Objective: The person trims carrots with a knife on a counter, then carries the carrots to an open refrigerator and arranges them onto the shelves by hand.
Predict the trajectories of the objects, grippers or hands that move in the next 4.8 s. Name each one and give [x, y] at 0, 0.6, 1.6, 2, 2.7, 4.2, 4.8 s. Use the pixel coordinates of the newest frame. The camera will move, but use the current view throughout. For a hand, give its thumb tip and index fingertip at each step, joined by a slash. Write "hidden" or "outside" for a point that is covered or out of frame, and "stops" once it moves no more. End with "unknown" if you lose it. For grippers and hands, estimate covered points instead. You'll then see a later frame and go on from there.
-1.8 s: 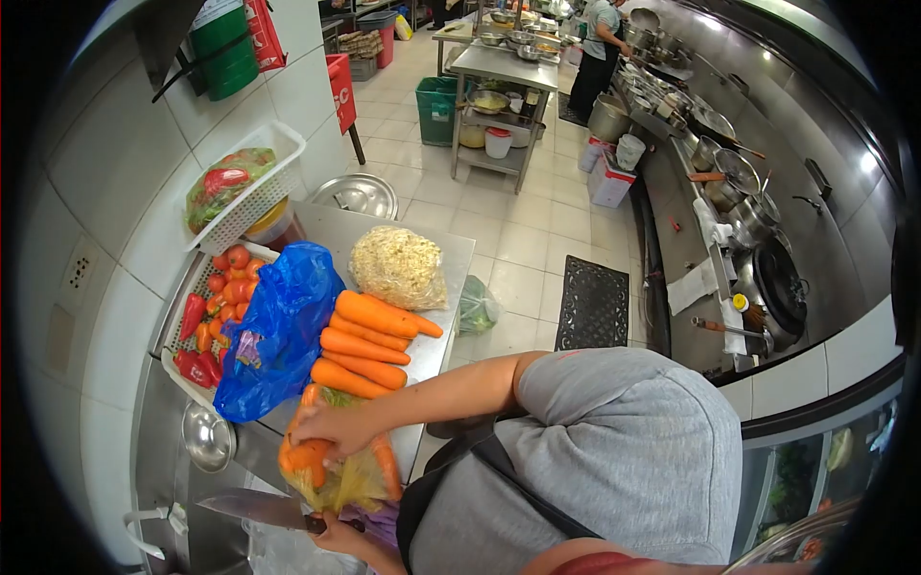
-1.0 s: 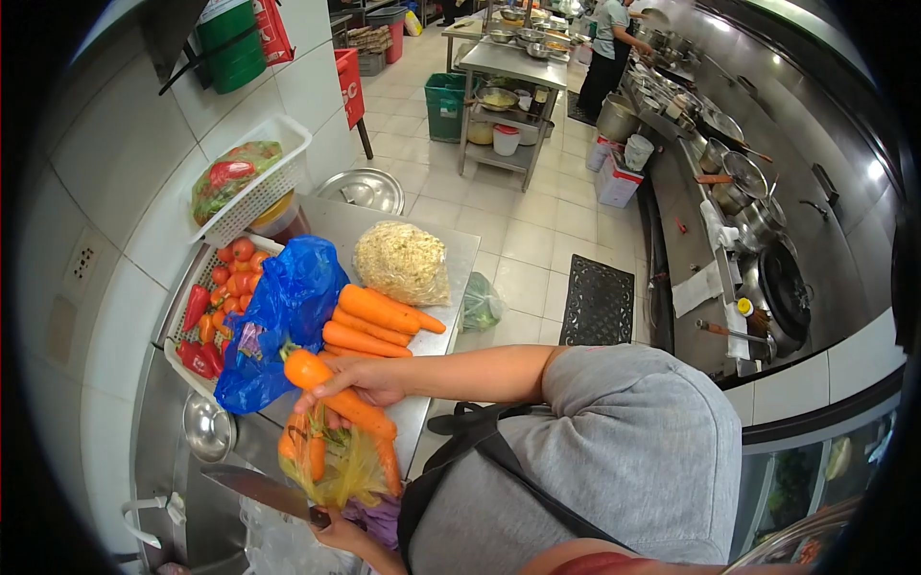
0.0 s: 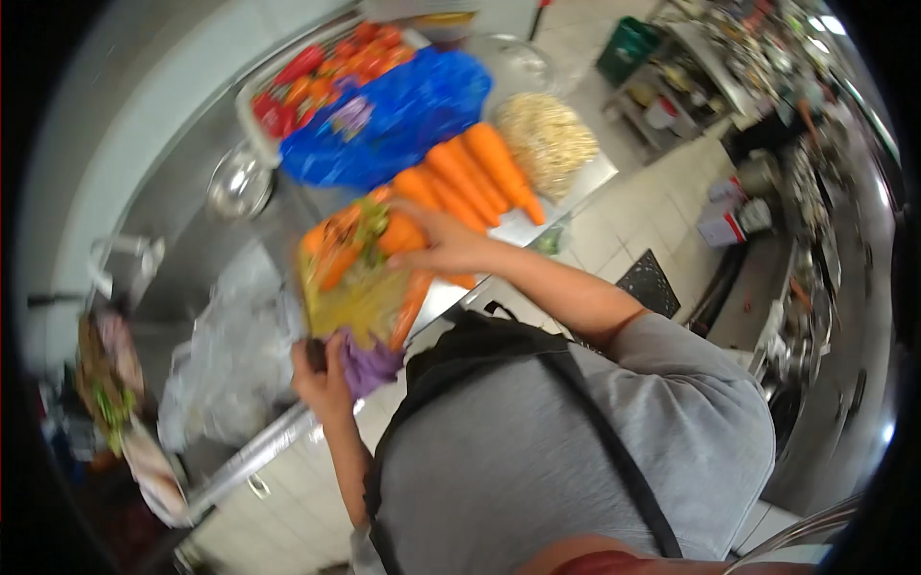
large kitchen knife with brown handle: [309, 328] [379, 283] [372, 280] [360, 281] [336, 273] [296, 292] [301, 281]
yellow plastic bag: [360, 295] [360, 295] [360, 295] [360, 295] [360, 295] [357, 290] [369, 278]
thick carrot: [406, 237] [446, 265] [466, 161] [479, 160] [437, 186] hidden [450, 187]
long tapered carrot: [412, 306] [412, 306] [412, 306] [412, 306] [412, 306] [377, 237] [493, 129]
left hand: [334, 337]/[320, 340] [378, 357]/[348, 360] [379, 346]/[359, 358] [370, 348]/[351, 358] [354, 344]/[342, 350] [364, 344]/[348, 350] [365, 342]/[349, 349]
right hand: [390, 268]/[379, 208] [396, 285]/[387, 235] [426, 187]/[425, 141] [447, 160]/[448, 104] [434, 233]/[426, 216] [375, 256]/[358, 237] [472, 106]/[473, 97]

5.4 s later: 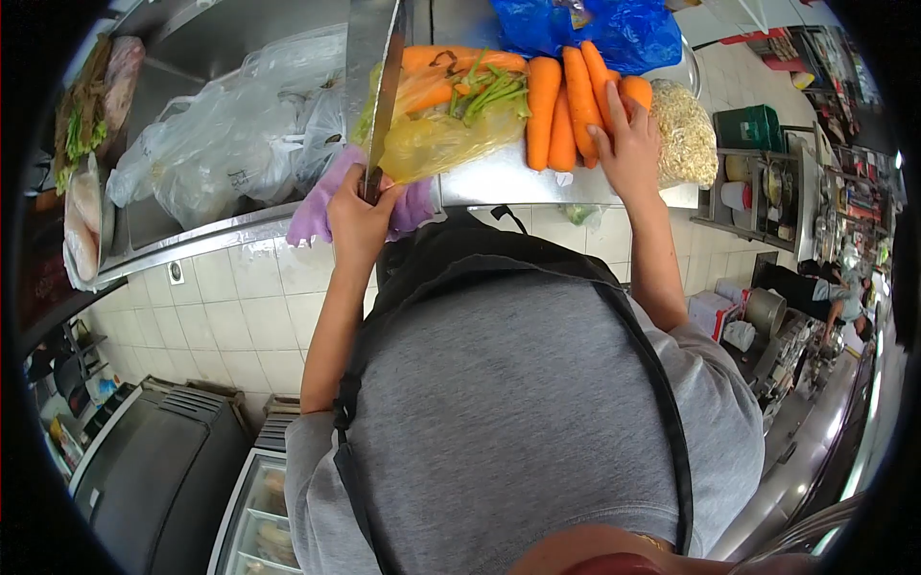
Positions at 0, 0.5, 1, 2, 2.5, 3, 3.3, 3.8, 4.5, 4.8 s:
large kitchen knife with brown handle: [386, 89] [361, 76] [370, 53] [303, 34] [323, 63] [399, 20] outside outside [409, 31] [398, 40]
yellow plastic bag: [439, 129] [432, 129] [416, 123] [396, 117] [406, 135] [430, 130] [428, 115] [409, 108] stops
long tapered carrot: [603, 86] [610, 110] stops
large carrot: [424, 96] [424, 96] [406, 91] [436, 91] [533, 31] [577, 131] [523, 108] [534, 131] [501, 117] [499, 127]
left hand: [399, 186]/[379, 185] [377, 168]/[363, 160] [393, 128]/[379, 123] [347, 116]/[329, 119] [353, 137]/[345, 133] [403, 110]/[392, 99] [421, 82]/[416, 65] [405, 82]/[392, 71] [412, 118]/[400, 110] [400, 126]/[385, 115]
right hand: [592, 128]/[612, 84] [523, 119]/[512, 88] [429, 106]/[410, 78] [429, 112]/[427, 72] [582, 16]/outside [574, 74]/[560, 68] [496, 117]/[507, 62] [479, 133]/[469, 89] [466, 123]/[484, 75] [458, 121]/[473, 76]

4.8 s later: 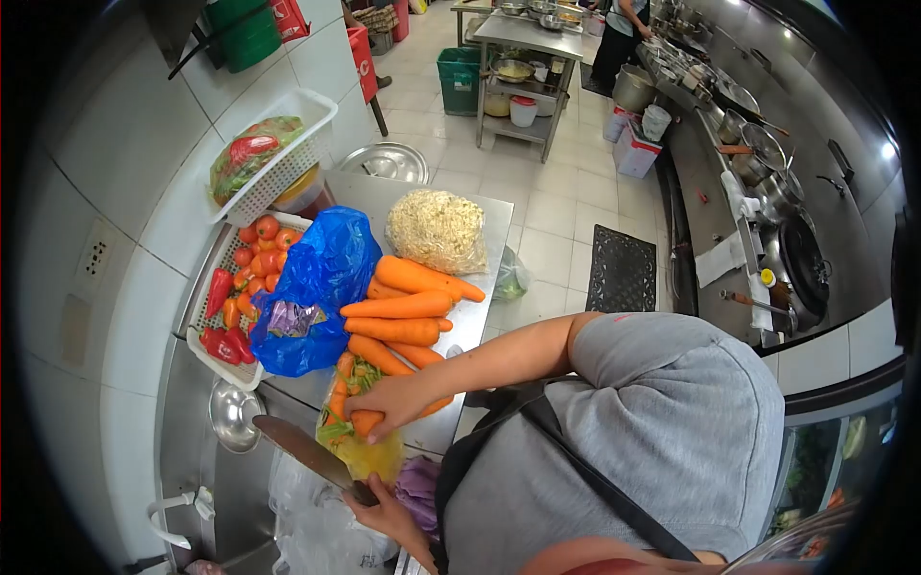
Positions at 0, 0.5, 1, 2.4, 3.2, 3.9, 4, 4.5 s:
large kitchen knife with brown handle: [308, 451] [316, 455] [330, 458] [377, 436] [377, 440] [306, 426] [313, 404] [284, 437]
large carrot: [389, 414] [389, 412] [389, 407] [395, 399] [383, 404] [397, 402] [400, 403] [409, 430]
left hand: [368, 474]/[358, 477] [372, 482]/[363, 487] [375, 482]/[369, 492] [409, 492]/[400, 498] [407, 490]/[404, 495] [352, 464]/[329, 466] [345, 453]/[320, 450] [328, 475]/[322, 480]
right hand: [375, 444]/[347, 416] [376, 447]/[347, 413] [374, 435]/[349, 404] [373, 428]/[353, 400] [369, 437]/[376, 420] [418, 411]/[395, 420] [422, 412]/[399, 419] [445, 435]/[437, 430]

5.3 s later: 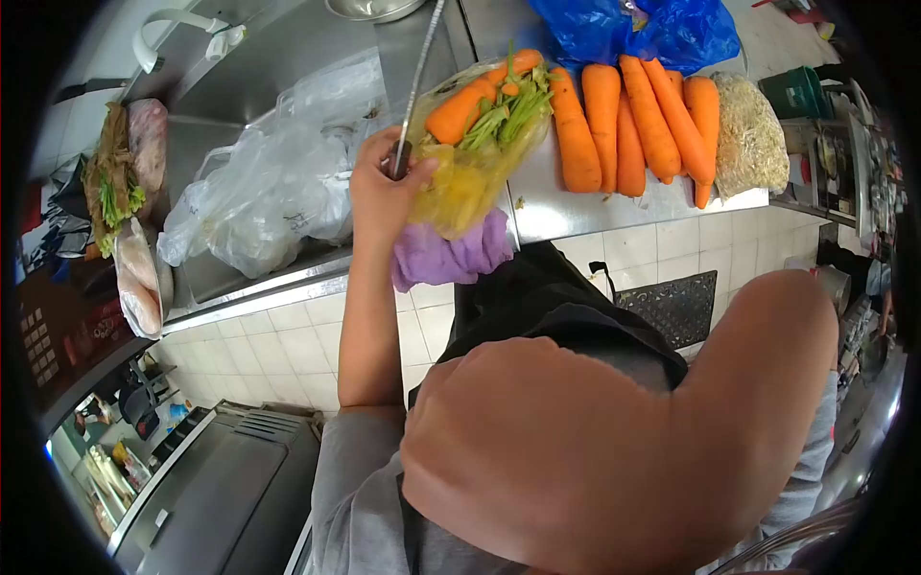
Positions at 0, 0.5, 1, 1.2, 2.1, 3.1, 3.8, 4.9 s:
large kitchen knife with brown handle: [417, 83] [399, 66] [417, 45] [426, 40] [334, 48] [339, 37] [374, 125] [499, 176]
yellow plastic bag: [472, 161] [479, 138] [469, 166] [474, 160] [473, 150] [470, 130] [462, 127] [462, 127]
large carrot: [472, 103] [472, 103] [463, 107] [472, 96] [475, 91] [577, 123] [590, 86] [578, 194]
left hand: [432, 163]/[410, 149] [419, 156]/[401, 150] [442, 121]/[421, 117] [455, 119]/[429, 115] [420, 113]/[388, 112] [418, 90]/[402, 96] [412, 148]/[382, 140] [460, 259]/[412, 238]
right hand: [545, 491]/[559, 462] [495, 274]/[496, 256] [486, 118]/[472, 87] [486, 112]/[478, 82] [519, 96]/[511, 65] [585, 163]/[568, 109] [555, 93]/[560, 53] [524, 158]/[534, 132]

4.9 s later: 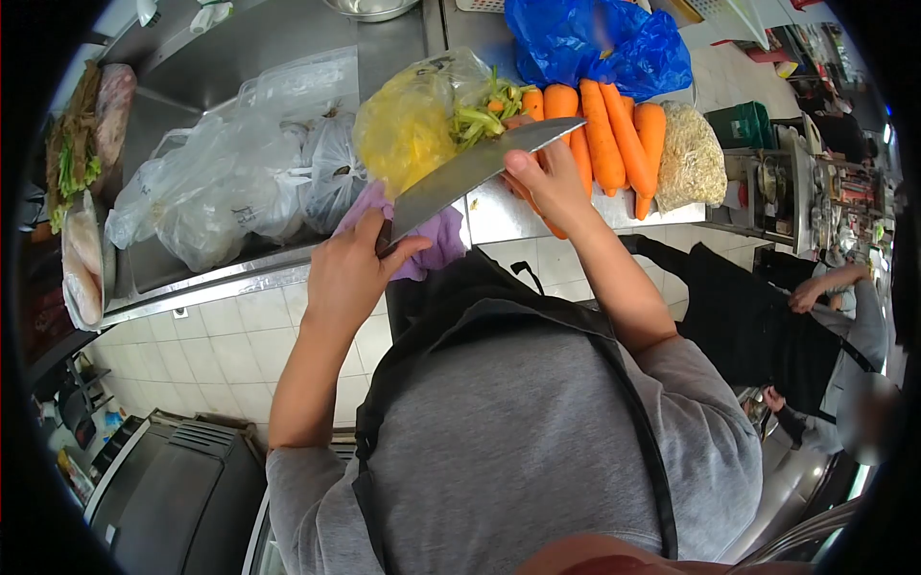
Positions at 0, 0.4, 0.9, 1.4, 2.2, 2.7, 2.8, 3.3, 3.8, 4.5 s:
large kitchen knife with brown handle: [468, 172] [390, 80] [347, 103] [394, 79] [401, 74] stops
yellow plastic bag: [420, 126] [420, 126] [420, 126] [420, 126] [478, 153] [465, 151] [463, 152] [481, 139] [442, 75] [662, 50]
large carrot: [537, 194] [561, 178] [633, 162] [503, 205] [505, 258] [490, 239] [490, 237] [508, 230] [662, 346] [747, 258]
left hand: [425, 247]/[378, 225] [367, 165]/[326, 169] [316, 128]/[311, 146] [370, 125]/[361, 113] [502, 122]/[523, 83] [488, 133]/[515, 109] [477, 150]/[511, 113] [470, 169]/[527, 119] [491, 98]/[487, 78] [713, 65]/outside
right hand: [495, 157]/[500, 138] [554, 133]/[527, 132] [601, 168]/[585, 124] [460, 219]/[464, 183] [464, 245]/[471, 194] [466, 207]/[488, 169] [470, 203]/[493, 162] [475, 222]/[480, 191] [661, 332]/[673, 297] [750, 259]/[758, 244]

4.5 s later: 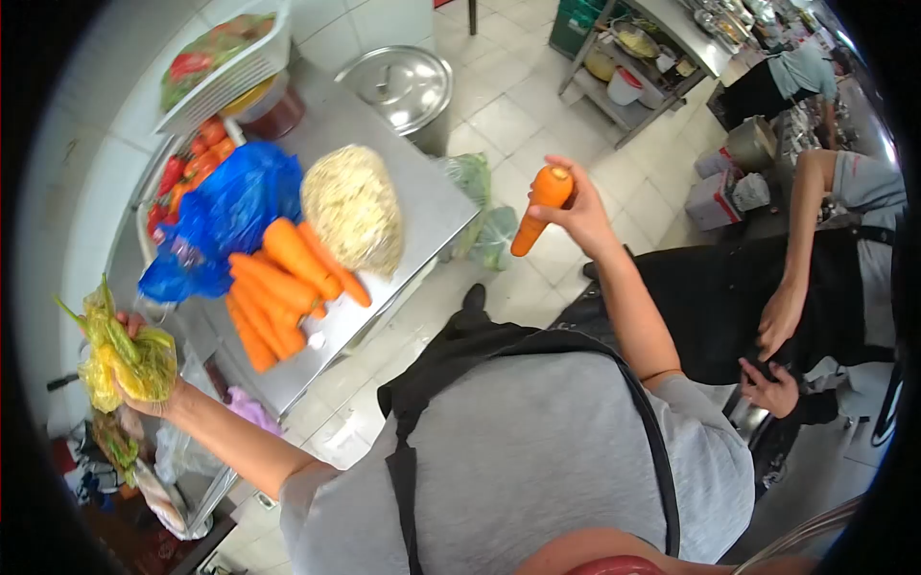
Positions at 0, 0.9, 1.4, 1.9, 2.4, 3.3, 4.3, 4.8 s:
yellow plastic bag: [127, 359] [469, 20] outside outside outside hidden hidden hidden
large carrot: [543, 206] [670, 105] [673, 43] [649, 16] outside [625, 231] [369, 413] [245, 319]
left hand: [116, 368]/[103, 312] outside outside outside [489, 51]/[477, 53] [617, 212]/[613, 230] [376, 397]/[369, 412] [263, 322]/[234, 330]
right hand: [540, 206]/[552, 168] [673, 106]/[683, 105] [678, 42]/[687, 46] [652, 16]/[662, 19] outside [593, 94]/[561, 91] [415, 348]/[391, 361] [315, 320]/[283, 312]

